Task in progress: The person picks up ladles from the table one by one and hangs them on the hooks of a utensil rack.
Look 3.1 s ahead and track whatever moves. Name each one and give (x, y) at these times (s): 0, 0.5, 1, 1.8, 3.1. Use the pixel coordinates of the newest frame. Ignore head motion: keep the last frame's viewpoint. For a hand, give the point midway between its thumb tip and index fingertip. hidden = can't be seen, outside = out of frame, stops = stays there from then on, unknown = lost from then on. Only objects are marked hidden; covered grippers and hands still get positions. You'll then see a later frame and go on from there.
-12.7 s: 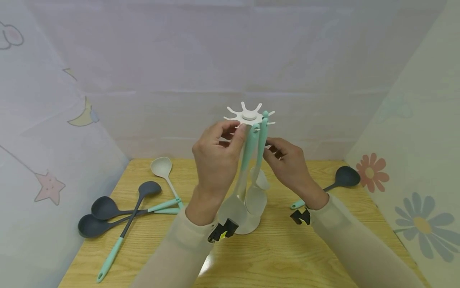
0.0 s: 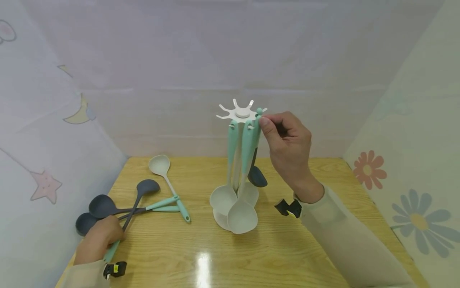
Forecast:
dark ladle with mint handle: hidden (140, 218) (151, 205) (143, 177) (178, 161)

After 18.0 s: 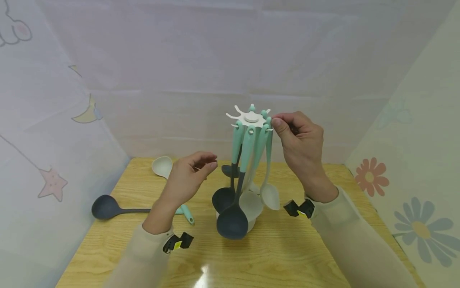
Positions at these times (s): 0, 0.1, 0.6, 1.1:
left hand: (221, 162) (211, 165) (179, 190) (181, 195)

